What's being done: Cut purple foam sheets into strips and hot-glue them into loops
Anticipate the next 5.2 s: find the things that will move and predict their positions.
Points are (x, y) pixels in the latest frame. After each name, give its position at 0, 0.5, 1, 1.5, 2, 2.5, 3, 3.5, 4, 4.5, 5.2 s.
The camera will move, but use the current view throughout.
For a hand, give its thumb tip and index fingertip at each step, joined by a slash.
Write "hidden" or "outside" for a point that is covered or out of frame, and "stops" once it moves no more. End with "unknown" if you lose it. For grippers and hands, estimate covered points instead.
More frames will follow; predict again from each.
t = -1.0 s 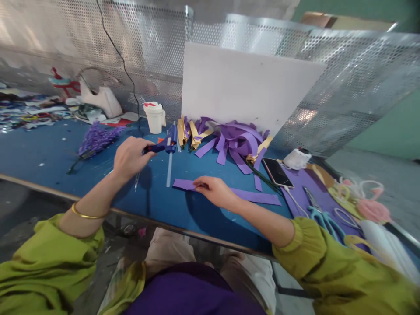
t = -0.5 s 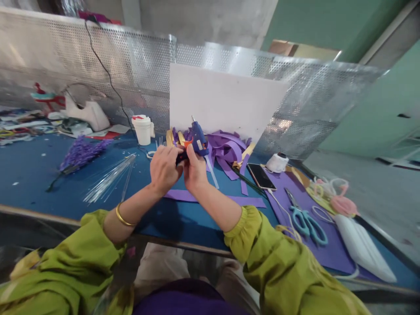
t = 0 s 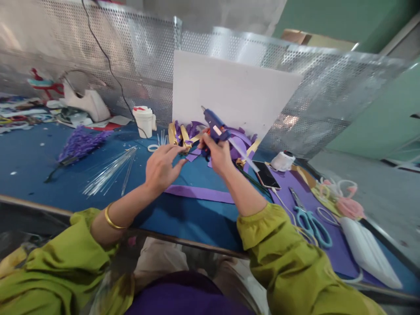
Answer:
blue hot glue gun: (216, 128) (199, 171) (193, 181) (190, 183) (190, 184) (190, 184) (192, 184) (196, 184) (193, 183) (190, 183) (190, 184)
long purple foam strip: (211, 195) (211, 195) (198, 196) (194, 197) (194, 198) (194, 199) (196, 199) (199, 199) (196, 199) (194, 200) (192, 200)
left hand: (185, 159)/(186, 151) (172, 205)/(170, 192) stops
right hand: (203, 133)/(204, 134) (197, 181)/(200, 177) (188, 190)/(194, 188) (183, 187)/(194, 191) (182, 188)/(194, 192) (182, 189)/(195, 192) (184, 189)/(198, 192) (188, 191)/(201, 191) (184, 189)/(194, 191) (182, 189)/(195, 192) (181, 189)/(195, 192)

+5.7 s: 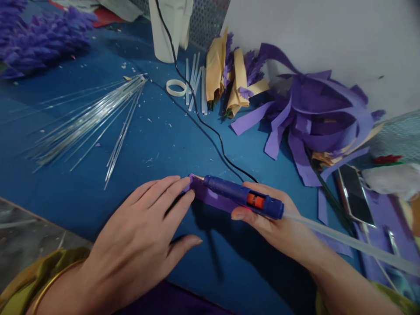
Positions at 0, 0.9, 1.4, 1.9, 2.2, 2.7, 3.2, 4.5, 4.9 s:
blue hot glue gun: (244, 196) (249, 199) (258, 201) (264, 205) (273, 208) (284, 209) (271, 203) hidden (363, 244)
long purple foam strip: (230, 206) (234, 208) (241, 210) (247, 214) (253, 216) (261, 218) (249, 214) (279, 226) (287, 231)
right hand: (229, 210)/(245, 211) (232, 211)/(246, 212) (241, 214)/(253, 213) (247, 217)/(254, 212) (252, 219)/(256, 211) (263, 221)/(262, 212) (247, 216)/(255, 212) unknown

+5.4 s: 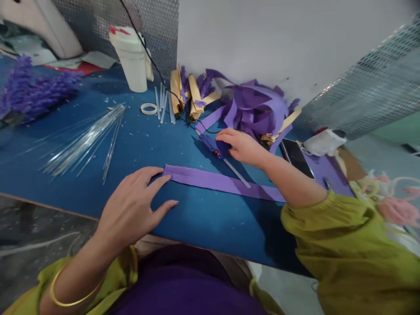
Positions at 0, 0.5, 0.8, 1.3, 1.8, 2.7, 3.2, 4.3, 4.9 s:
blue hot glue gun: (213, 146) (218, 154) stops
long purple foam strip: (231, 185) (231, 185) (205, 182) (208, 196) (201, 204) (217, 208) (217, 213) (215, 223) (214, 223)
left hand: (173, 198)/(173, 178) (164, 185)/(162, 166) (166, 180)/(161, 162) (170, 190)/(154, 175) (161, 194)/(159, 188) (162, 200)/(136, 189) (167, 205)/(163, 193) (167, 214)/(165, 196) (177, 227)/(171, 194)
right hand: (231, 149)/(214, 143) (213, 168)/(210, 151) (204, 184)/(200, 167) (210, 188)/(207, 191) (204, 200)/(201, 205) (188, 209)/(191, 195) (192, 207)/(193, 206) (199, 211)/(198, 217) (198, 212)/(198, 220)

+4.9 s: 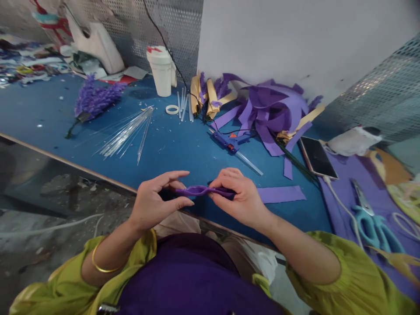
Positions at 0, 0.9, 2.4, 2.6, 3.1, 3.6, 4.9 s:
long purple foam strip: (223, 192) (225, 196) (223, 198) (222, 196) (220, 195) (224, 193) (231, 186)
left hand: (193, 200)/(189, 174) (195, 197)/(187, 166) (197, 196)/(197, 195) (199, 195)/(198, 194) (201, 194)/(201, 196) (198, 196)/(195, 186) (170, 177)/(179, 179)
right hand: (211, 191)/(211, 196) (209, 193)/(209, 196) (205, 195)/(206, 196) (204, 195)/(205, 195) (202, 199)/(203, 190) (204, 197)/(208, 184) (212, 185)/(217, 183)

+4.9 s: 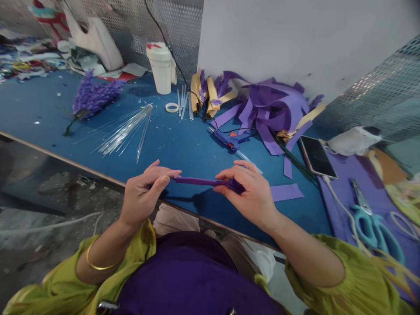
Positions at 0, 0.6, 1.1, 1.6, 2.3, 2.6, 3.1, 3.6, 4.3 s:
long purple foam strip: (231, 185) (237, 184) (250, 181) (280, 183) (279, 185) (277, 189) (265, 191) (261, 194) (271, 191)
left hand: (170, 175)/(180, 178) (152, 162)/(155, 181) (192, 154)/(194, 155) (235, 153)/(235, 150) (240, 182)/(240, 168) (238, 177)/(235, 179) (243, 184)/(241, 184) (244, 183)/(238, 188) (227, 175)/(224, 179)
right hand: (213, 184)/(217, 181) (217, 180)/(219, 179) (231, 176)/(234, 174) (258, 177)/(262, 177) (258, 181)/(263, 180) (253, 183)/(259, 181) (244, 185)/(249, 184) (241, 188)/(247, 180) (246, 186)/(254, 178)

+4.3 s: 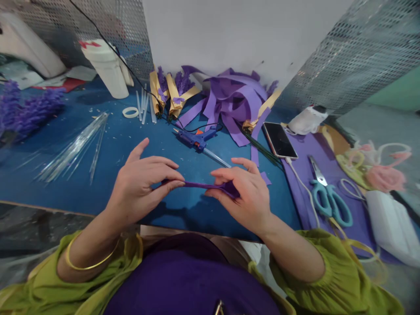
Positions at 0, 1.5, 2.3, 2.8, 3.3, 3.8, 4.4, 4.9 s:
blue hot glue gun: (195, 139) (195, 139) (195, 139) (195, 139) (194, 139) (191, 142) (185, 150) (184, 150)
long purple foam strip: (228, 188) (222, 186) (199, 183) (200, 185) (201, 182) (202, 181) (205, 189) (204, 187)
left hand: (184, 181)/(183, 185) (160, 174)/(161, 183) (127, 153)/(131, 152) (161, 187)/(169, 179) (157, 183)/(158, 166) (158, 183)/(157, 167) (155, 186)/(158, 173) (154, 186)/(160, 169)
right hand: (206, 187)/(211, 178) (204, 186)/(209, 175) (215, 183)/(214, 181) (226, 162)/(225, 160) (207, 138)/(196, 136) (193, 153)/(194, 152) (184, 160)/(186, 159) (183, 160)/(186, 160)

